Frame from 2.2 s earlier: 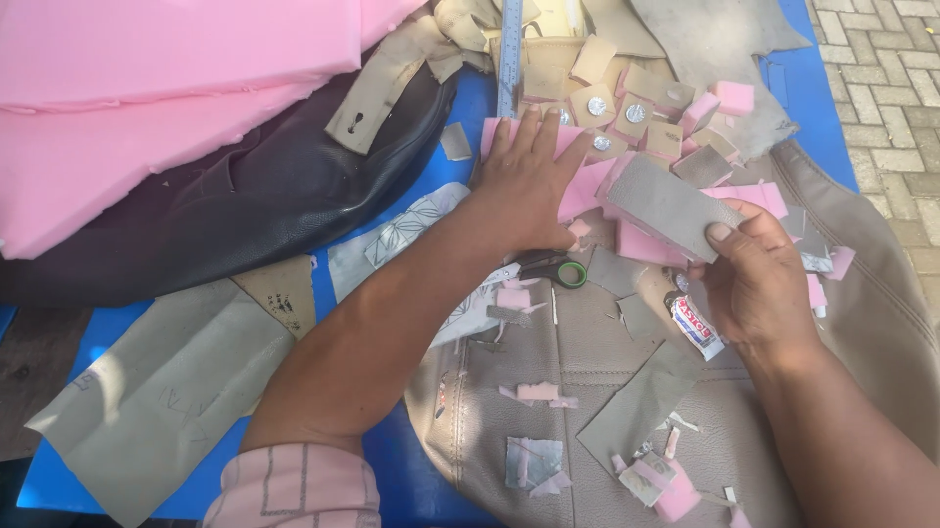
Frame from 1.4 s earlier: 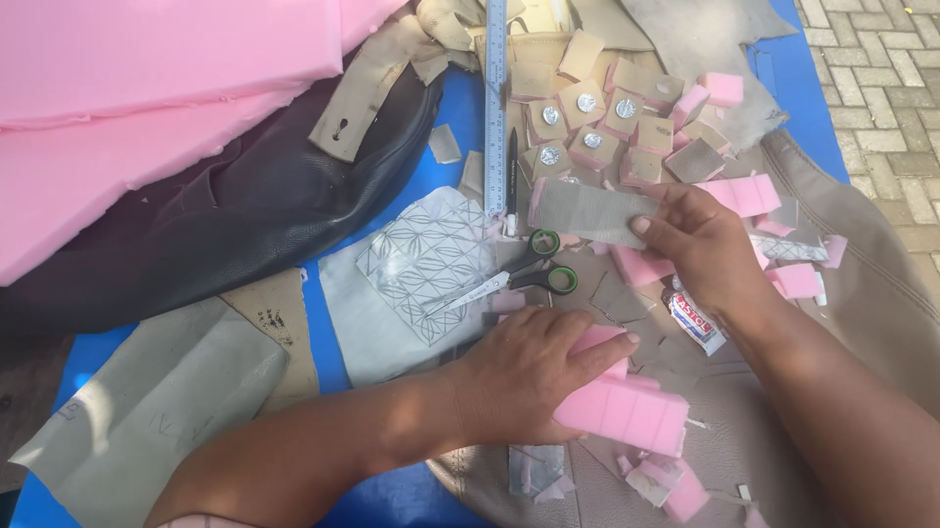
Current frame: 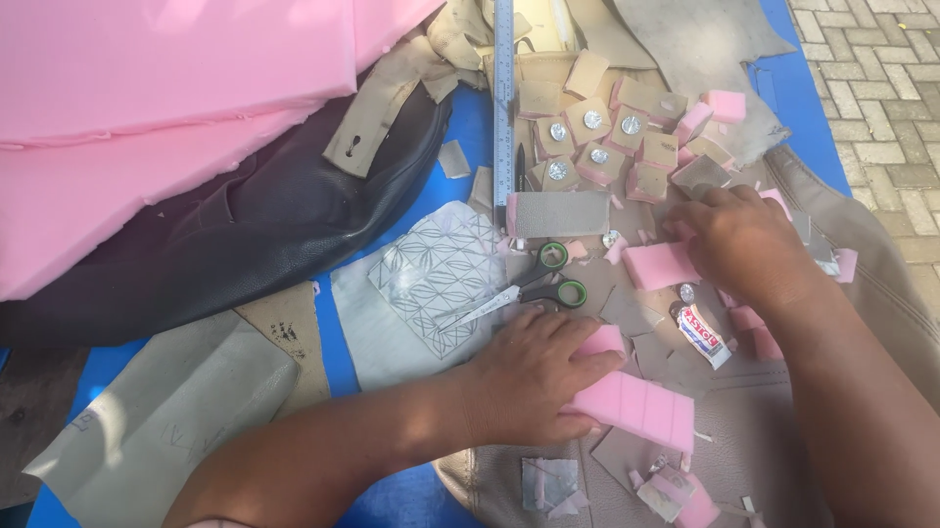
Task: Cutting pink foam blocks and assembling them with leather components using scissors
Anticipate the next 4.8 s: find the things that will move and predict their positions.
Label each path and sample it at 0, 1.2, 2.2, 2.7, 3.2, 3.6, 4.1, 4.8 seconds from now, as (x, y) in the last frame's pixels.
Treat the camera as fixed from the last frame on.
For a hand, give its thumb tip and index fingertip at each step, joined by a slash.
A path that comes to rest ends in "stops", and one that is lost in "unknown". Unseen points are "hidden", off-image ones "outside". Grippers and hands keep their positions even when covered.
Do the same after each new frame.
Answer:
printed glue tube: (701, 333) (701, 333) (701, 333) (701, 333) (701, 333) (620, 339) (611, 361) (617, 426)
scored pink foam strip: (632, 406) (633, 414) (630, 408) (623, 428) (587, 389) (581, 364) (616, 403) (626, 455)
scored pink foam strip: (599, 345) (604, 358) (602, 353) (602, 369) (567, 330) hidden hidden (596, 369)
scored pink foam strip: (664, 264) (664, 264) (664, 264) (640, 313) (667, 315) (660, 303) stops
scored pink foam strip: (764, 205) (677, 246) stops
grey leather strip with patterned back: (629, 450) (629, 450) (629, 450) (629, 450) (629, 450) (629, 450) (629, 450) (648, 414)
left hand: (590, 428)/(613, 359) (593, 437)/(601, 371) (589, 432)/(599, 368) (577, 444)/(580, 386) (537, 391)/(558, 341) (528, 370)/(535, 329) (592, 396)/(605, 384) (589, 436)/(600, 441)
right hand: (706, 237)/(672, 238) (669, 169)/(701, 185) (706, 117)/(710, 111) (642, 333)/(617, 288) (661, 317)/(649, 264) (636, 349)/(622, 326) (641, 380)/(620, 356) (665, 427)/(656, 397)

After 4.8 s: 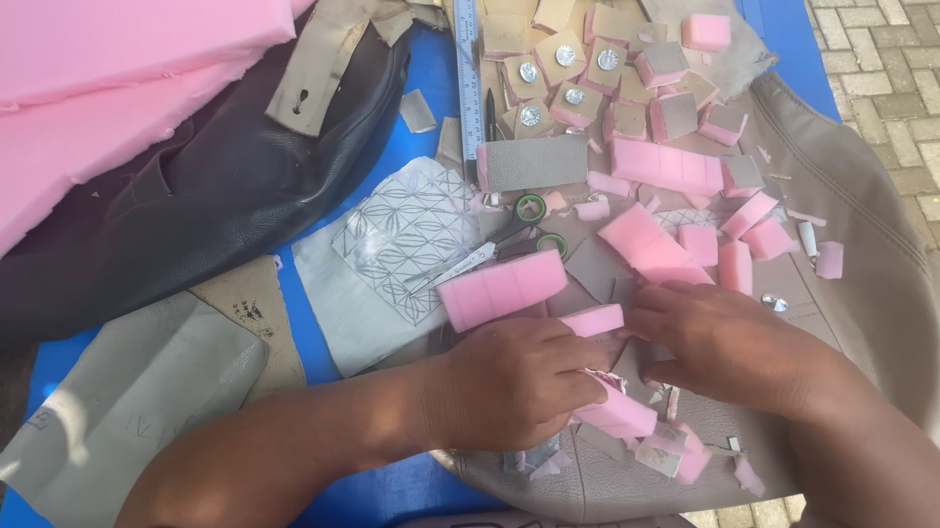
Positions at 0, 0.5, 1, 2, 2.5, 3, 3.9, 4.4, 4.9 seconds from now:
black and green scissors: (496, 246) (496, 246) (496, 246) (520, 217) (556, 260) (589, 304) (563, 300) (558, 306) (557, 315)
printed glue tube: (602, 381) (586, 450) stops
scored pink foam strip: (614, 409) (569, 448) stops
scored pink foam strip: (580, 324) (510, 282) (533, 301) (468, 379) stops
scored pink foam strip: (654, 249) (654, 249) (654, 249) (538, 296) (522, 282) (521, 265) (517, 280) (521, 289) (527, 296)
grey leather strip with patterned back: (634, 367) (669, 293) (656, 289) (703, 438) stops
left hand: (575, 393)/(587, 397) (517, 278)/(523, 254) (555, 339)/(560, 265) (552, 283)/(545, 231) (543, 267)/(543, 214) (524, 251)/(516, 207) (519, 249)/(521, 220) (524, 255)/(527, 223) (530, 265)/(535, 246)
right hand: (655, 376)/(645, 348) (715, 290)/(691, 278) (681, 284)/(673, 280) (569, 236)/(553, 217) (589, 266)/(582, 247) (610, 353)/(615, 311) (576, 347)/(614, 314) (569, 357)/(612, 338) (580, 345)/(589, 346)

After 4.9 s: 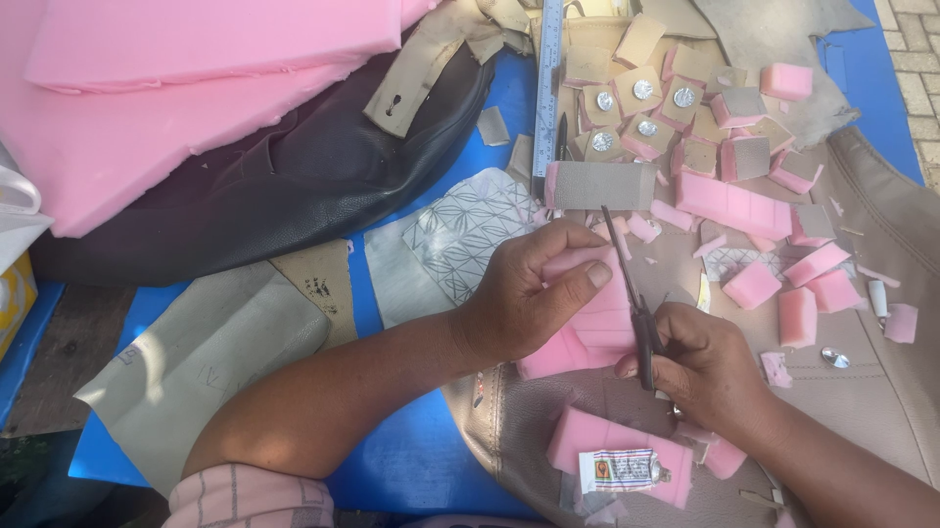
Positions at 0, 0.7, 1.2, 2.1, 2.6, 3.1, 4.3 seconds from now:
black and green scissors: (637, 311) (635, 297) (685, 272) (669, 318) (660, 341) (666, 324) (640, 322)
scored pink foam strip: (593, 301) (596, 289) (599, 257) (563, 276) (557, 304) (548, 308) (539, 315)
left hand: (598, 272)/(603, 256) (591, 240)/(605, 223) (587, 256)/(579, 211) (605, 285)/(608, 256) (603, 329)/(608, 320) (601, 284)/(532, 278) (585, 277)/(560, 291)
right hand: (628, 363)/(635, 367) (627, 354)/(647, 353) (665, 347)/(659, 336) (671, 390)/(691, 360) (676, 409)/(710, 382) (670, 387)/(722, 369) (640, 379)/(699, 363)

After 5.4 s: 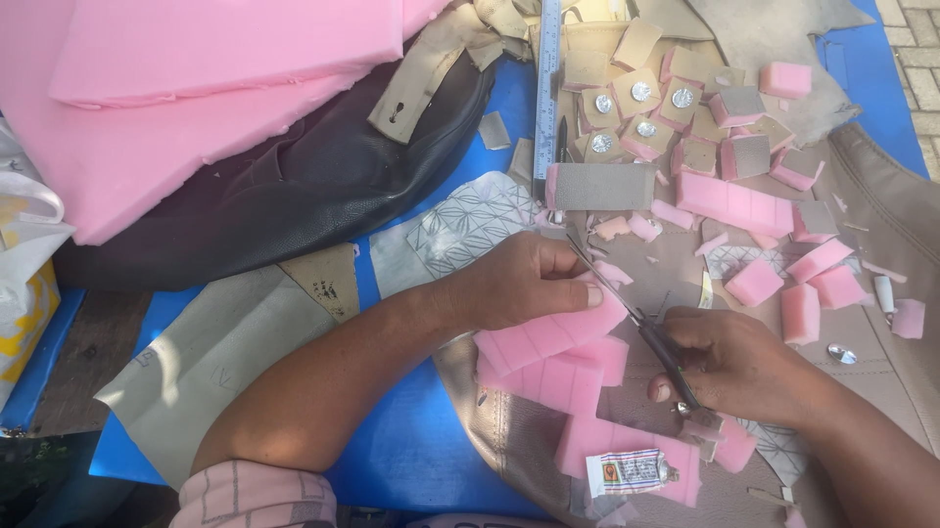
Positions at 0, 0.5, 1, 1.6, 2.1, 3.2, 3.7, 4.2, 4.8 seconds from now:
black and green scissors: (642, 321) (661, 321) (669, 301) (660, 307) (690, 282) (724, 261) (668, 298) (652, 307) (655, 304)
scored pink foam strip: (552, 327) (570, 326) (556, 298) (569, 286) (625, 320) (580, 227) (562, 206) stops
left hand: (595, 294)/(602, 300) (603, 311)/(574, 313) (588, 257)/(574, 242) (589, 251)/(582, 194) (642, 337)/(639, 250) (620, 249)/(606, 223) (594, 240)/(597, 215) (603, 248)/(600, 219) (613, 261)/(604, 202)
right hand: (652, 392)/(702, 375) (669, 392)/(698, 390) (664, 371)/(672, 370) (659, 382)/(663, 378) (646, 354)/(653, 372) (665, 325)/(666, 300) (651, 353)/(672, 340) (640, 368)/(685, 341) (652, 362)/(686, 340)

